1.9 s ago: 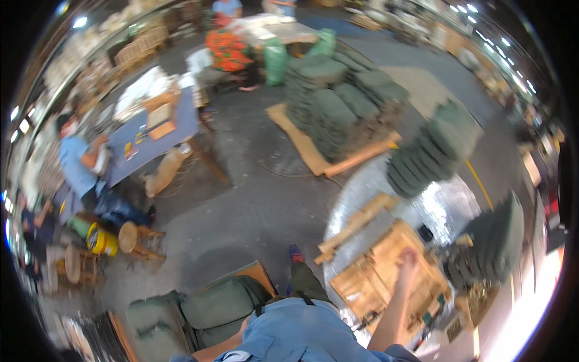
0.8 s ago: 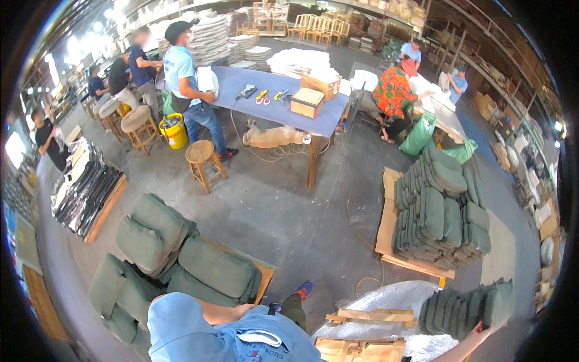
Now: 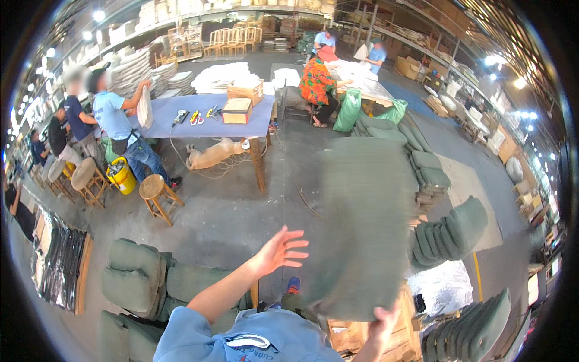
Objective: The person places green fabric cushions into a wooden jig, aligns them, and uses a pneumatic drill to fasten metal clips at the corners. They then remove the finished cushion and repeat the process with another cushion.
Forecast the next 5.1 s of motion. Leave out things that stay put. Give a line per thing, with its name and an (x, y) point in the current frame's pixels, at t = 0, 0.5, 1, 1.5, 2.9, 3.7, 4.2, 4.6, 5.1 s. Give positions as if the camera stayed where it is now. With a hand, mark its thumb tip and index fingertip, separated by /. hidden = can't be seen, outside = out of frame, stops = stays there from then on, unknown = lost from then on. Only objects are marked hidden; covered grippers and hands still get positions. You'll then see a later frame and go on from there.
green fabric cushion: (362, 226) (239, 289) outside outside (398, 335) (399, 335) (394, 331) stops
left hand: (282, 234)/(296, 238) (203, 287)/(222, 283) outside outside (363, 313)/(368, 300) outside outside outside outside
right hand: (374, 311)/(387, 289) (302, 329)/(304, 313) outside outside outside/(391, 361) outside/(404, 360) (401, 354)/(404, 355) (402, 361)/(399, 361) outside

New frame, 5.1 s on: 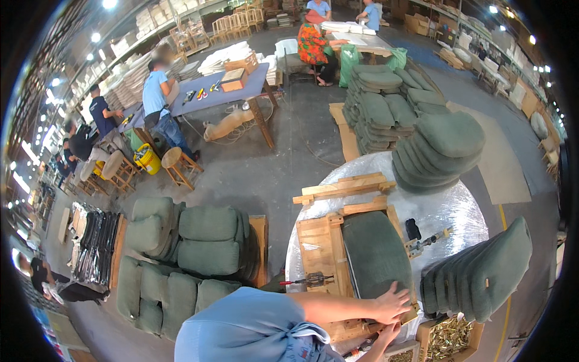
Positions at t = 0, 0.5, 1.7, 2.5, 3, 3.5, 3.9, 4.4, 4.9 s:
green fabric cushion: (376, 257) (369, 260) (377, 262) (374, 262) (370, 263) stops
left hand: (392, 321)/(403, 309) (397, 312)/(405, 305) (365, 238)/(366, 213) (367, 222)/(363, 218) (387, 225)/(389, 220) (389, 242)/(394, 234) (394, 238)/(398, 229) stops
right hand: (396, 317)/(392, 316) (393, 317)/(386, 322) (397, 284)/(404, 283) (398, 285)/(408, 283) (394, 289)/(404, 286) (388, 291)/(402, 286) (396, 284)/(407, 277) (404, 282)/(406, 281) (405, 281)/(408, 280)

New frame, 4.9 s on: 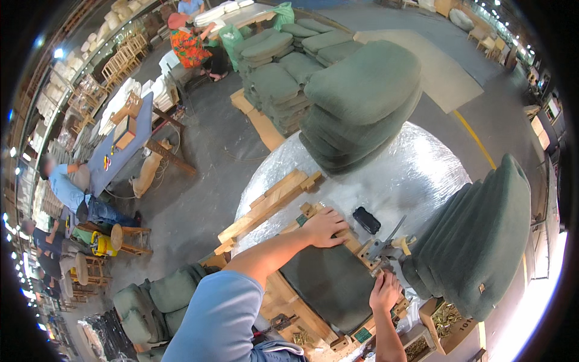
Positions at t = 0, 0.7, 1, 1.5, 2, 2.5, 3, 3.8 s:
red-handled toggle clamp: (280, 322) (280, 322) (280, 322) (280, 322) (271, 327) (265, 332) (285, 321) (287, 315)
left hand: (345, 240)/(346, 228) (347, 242)/(349, 230) (351, 240)/(352, 227) (347, 235)/(349, 225) (347, 230)/(350, 218) (347, 230)/(348, 219) (343, 230)/(345, 219) (343, 227)/(345, 218)
right hand: (381, 277)/(384, 272) (385, 280)/(391, 276) (391, 277)/(397, 276) (385, 295)/(403, 294) (252, 329)/(260, 332) (257, 330)/(266, 335) (287, 312)/(282, 316) (292, 309)/(289, 313)

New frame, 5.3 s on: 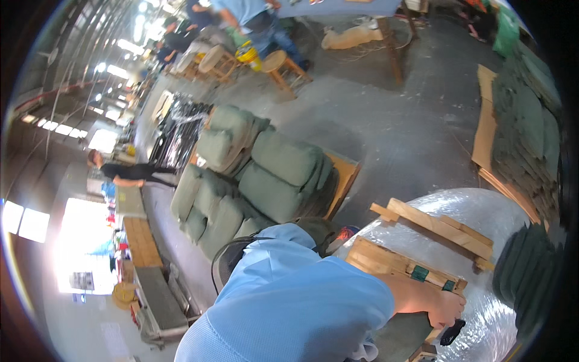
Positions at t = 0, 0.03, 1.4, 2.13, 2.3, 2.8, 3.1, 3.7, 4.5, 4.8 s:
green fabric cushion: (400, 337) (400, 336) (395, 328) (393, 333) (387, 332) (392, 323) (389, 328) (393, 324) (388, 325) (387, 327)
left hand: (440, 327)/(445, 320) (440, 327)/(445, 320) (440, 317)/(446, 311) (442, 320)/(447, 312) (440, 320)/(446, 312) (444, 323)/(449, 312) (410, 322)/(435, 319) (426, 318)/(443, 313) (441, 325)/(448, 311) (441, 323)/(447, 310)
right hand: (422, 319)/(419, 325) (425, 319)/(422, 324) (433, 333)/(432, 338) (415, 356)/(413, 360) (411, 359)/outside outside (381, 358)/outside (394, 360)/outside (405, 359)/(401, 360) (405, 360)/(400, 360)

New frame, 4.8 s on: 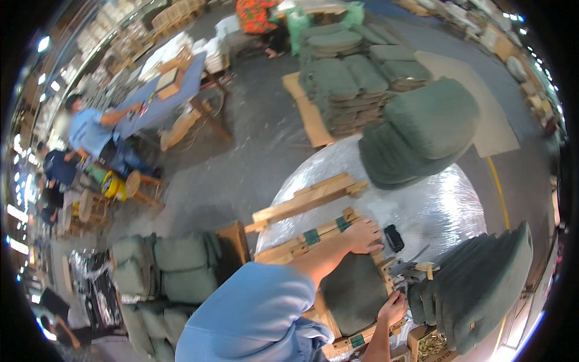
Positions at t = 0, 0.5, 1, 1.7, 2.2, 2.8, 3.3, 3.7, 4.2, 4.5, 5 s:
left hand: (381, 248)/(376, 238) (381, 249)/(375, 239) (382, 245)/(375, 236) (378, 242)/(375, 235) (289, 324)/(289, 321) (303, 337)/(307, 336) (311, 338)/(313, 336) (335, 241)/(333, 240) (333, 239)/(333, 237) (333, 244)/(337, 241) (335, 238)/(337, 236)
right hand: (398, 292)/(397, 296) (399, 293)/(399, 297) (398, 292)/(399, 294) (377, 318)/(384, 319) (311, 348)/(323, 346) (315, 349)/(317, 350) (309, 349)/(311, 349) (312, 349)/(314, 350) (313, 352)/(316, 353) (318, 356)/(319, 358) (374, 325)/(376, 328)

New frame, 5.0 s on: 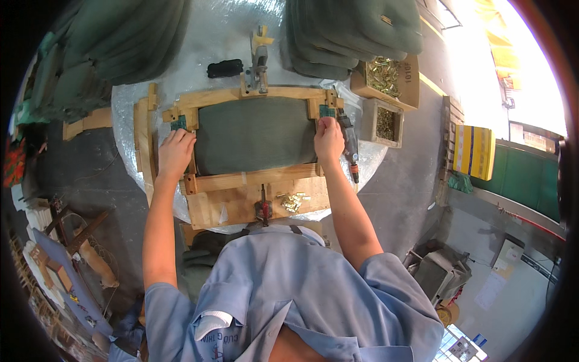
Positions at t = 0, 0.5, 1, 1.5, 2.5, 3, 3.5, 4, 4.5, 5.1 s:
black pneumatic drill: (349, 142) (349, 142) (349, 142) (349, 142) (349, 142) (349, 142) (349, 142) (342, 132) (345, 143) (382, 170)
left hand: (194, 139)/(193, 136) (196, 138)/(193, 136) (194, 142)/(191, 140) (188, 141)/(189, 135) (195, 144)/(192, 144) (193, 140)/(185, 136) (180, 138)/(173, 137) (247, 219)/(243, 218) (332, 168)/(325, 164) (364, 143)/(373, 157)
right hand: (320, 124)/(325, 122) (317, 126)/(319, 124) (319, 126)/(320, 122) (320, 126)/(320, 122) (317, 126)/(319, 122) (314, 128)/(321, 122) (309, 129)/(318, 120) (336, 151)/(350, 138) (349, 158)/(342, 140) (383, 218)/(388, 207)

